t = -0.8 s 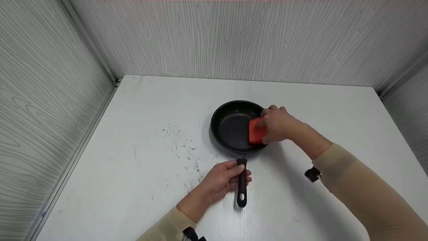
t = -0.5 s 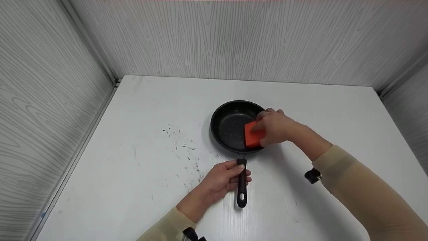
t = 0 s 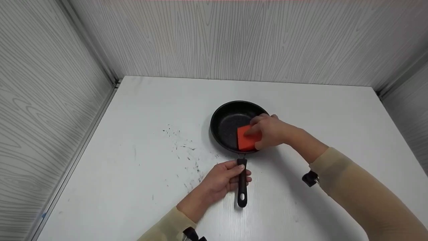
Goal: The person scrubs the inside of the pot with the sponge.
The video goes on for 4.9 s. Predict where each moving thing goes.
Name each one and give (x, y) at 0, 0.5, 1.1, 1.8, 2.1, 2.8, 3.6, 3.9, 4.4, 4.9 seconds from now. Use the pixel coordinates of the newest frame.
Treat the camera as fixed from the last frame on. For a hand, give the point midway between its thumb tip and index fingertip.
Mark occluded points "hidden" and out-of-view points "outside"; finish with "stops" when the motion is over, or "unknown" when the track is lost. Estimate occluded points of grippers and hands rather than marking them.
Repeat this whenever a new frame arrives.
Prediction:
orange sponge: (248, 137) (242, 138) (233, 136) (228, 133) (226, 131) (226, 125) (228, 121) (231, 120) (236, 119) (241, 118)
right hand: (248, 136) (241, 137) (233, 135) (227, 131) (225, 130) (224, 125) (226, 121) (229, 120) (233, 119) (238, 119)

